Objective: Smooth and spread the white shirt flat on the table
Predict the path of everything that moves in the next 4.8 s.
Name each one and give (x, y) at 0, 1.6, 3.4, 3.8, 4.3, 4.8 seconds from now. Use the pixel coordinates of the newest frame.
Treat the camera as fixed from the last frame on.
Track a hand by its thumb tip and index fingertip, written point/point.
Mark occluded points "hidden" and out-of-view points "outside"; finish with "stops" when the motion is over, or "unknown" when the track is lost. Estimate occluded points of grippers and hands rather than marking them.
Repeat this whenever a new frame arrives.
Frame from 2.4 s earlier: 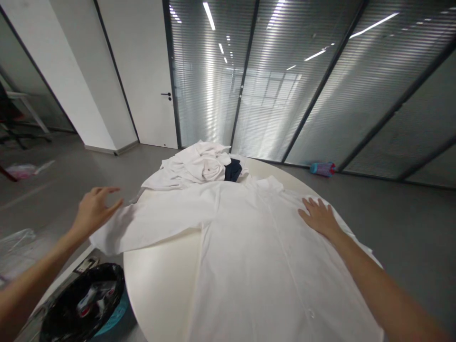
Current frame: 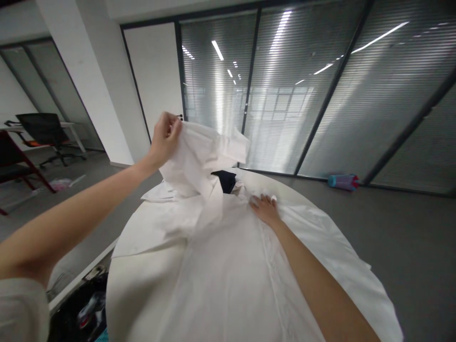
white button-up shirt: (203, 160) (222, 218) (128, 46) hidden outside (250, 297)
right hand: (251, 203)/(253, 197) (294, 152)/(291, 139) unknown

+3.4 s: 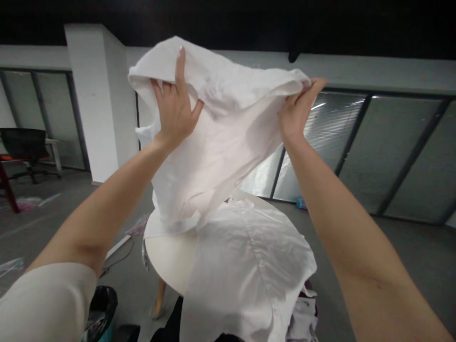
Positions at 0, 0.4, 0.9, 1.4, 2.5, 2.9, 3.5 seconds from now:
white button-up shirt: (214, 138) (243, 126) (250, 269) (240, 268) (244, 246) (255, 207) (240, 248)
left hand: (207, 102)/(181, 56) (234, 36)/outside (237, 194)/(230, 176) (228, 214)/(226, 212) (234, 195)/(233, 196) (245, 153)/(245, 151) (229, 197)/(228, 194)
right hand: (300, 83)/(293, 82) outside (294, 178)/(306, 173) (267, 216)/(273, 214) (257, 201)/(257, 202) (285, 155)/(287, 151) (248, 201)/(250, 203)

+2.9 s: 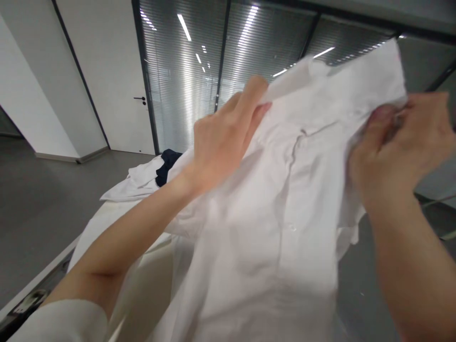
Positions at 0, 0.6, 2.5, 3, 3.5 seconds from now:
white button-up shirt: (274, 233) (232, 243) (236, 259) (239, 253) (242, 252)
left hand: (264, 103)/(258, 98) (217, 178)/(216, 173) (238, 200)/(238, 192) (238, 199)/(237, 191) (233, 190)/(231, 184)
right hand: (379, 109)/(362, 100) (242, 182)/(243, 182) (341, 202)/(338, 206) (294, 206)/(296, 208) (281, 184)/(279, 186)

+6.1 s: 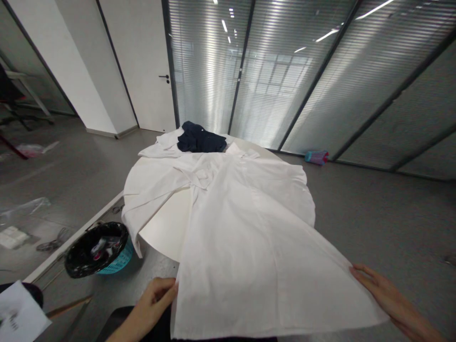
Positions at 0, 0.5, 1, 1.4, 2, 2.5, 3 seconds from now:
white button-up shirt: (253, 237) (248, 220) (247, 216) stops
left hand: (181, 282)/(178, 299) (148, 202)/(137, 200) unknown
right hand: (348, 264)/(348, 267) (312, 217)/(313, 214) (194, 183)/(195, 178) (190, 180)/(186, 174) (191, 180)/(182, 179) (184, 181)/(184, 182) (215, 164)/(214, 163)

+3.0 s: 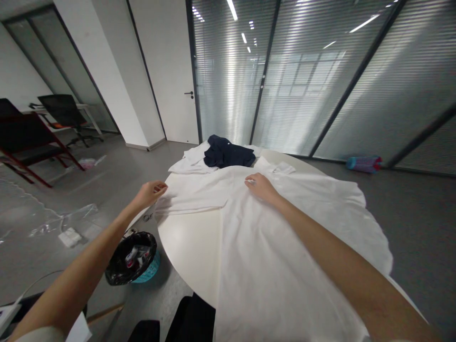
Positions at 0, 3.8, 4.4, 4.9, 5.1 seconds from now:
white button-up shirt: (292, 247) (284, 266) (275, 243) (269, 237) (271, 239)
left hand: (169, 190)/(168, 192) (194, 274)/(184, 283) (260, 200)/(258, 187) (255, 199)/(255, 186) (256, 198)/(256, 186)
right hand: (245, 182)/(244, 181) (397, 248)/(393, 241) (285, 190)/(287, 182) (345, 186)/(344, 182) (351, 187)/(350, 189)

